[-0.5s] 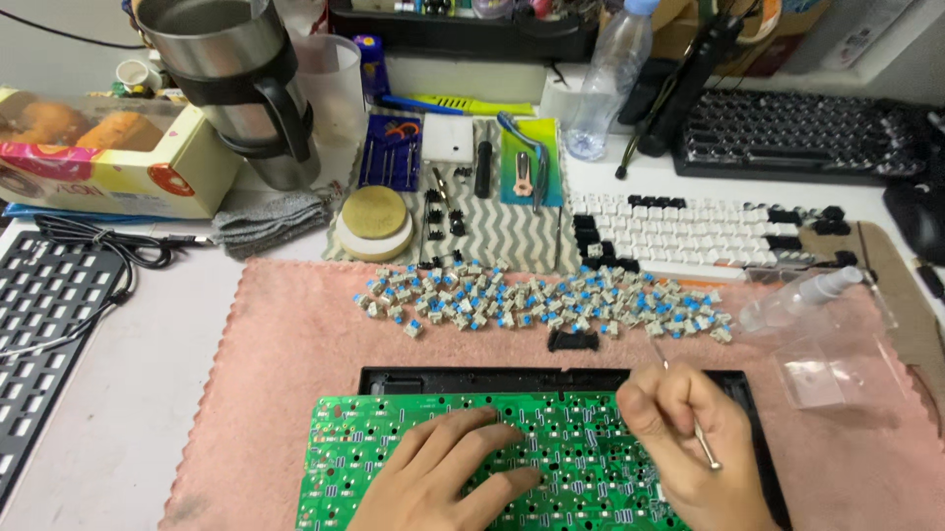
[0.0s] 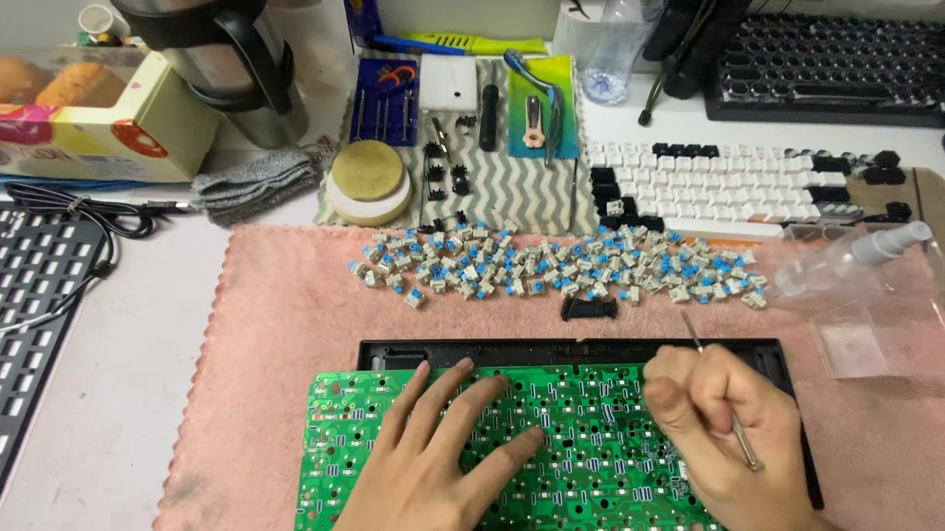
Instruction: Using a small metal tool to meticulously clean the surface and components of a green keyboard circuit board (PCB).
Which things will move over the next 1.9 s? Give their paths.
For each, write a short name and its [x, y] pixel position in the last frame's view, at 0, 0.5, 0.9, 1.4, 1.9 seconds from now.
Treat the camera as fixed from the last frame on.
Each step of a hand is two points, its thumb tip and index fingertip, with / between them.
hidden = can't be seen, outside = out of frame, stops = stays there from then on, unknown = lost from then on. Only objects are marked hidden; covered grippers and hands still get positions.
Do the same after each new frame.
thin metal cleaning tool: [725, 401] [721, 386] [650, 418] [598, 429] [598, 447]
left hand: [511, 467]/[541, 431] [536, 489]/[541, 415] [525, 426]/[543, 405] [543, 419]/[539, 405] [539, 416]/[535, 403]
right hand: [648, 390]/[723, 430] [785, 384]/[698, 390] [602, 417]/[635, 409] [573, 415]/[613, 431] [568, 408]/[622, 448]

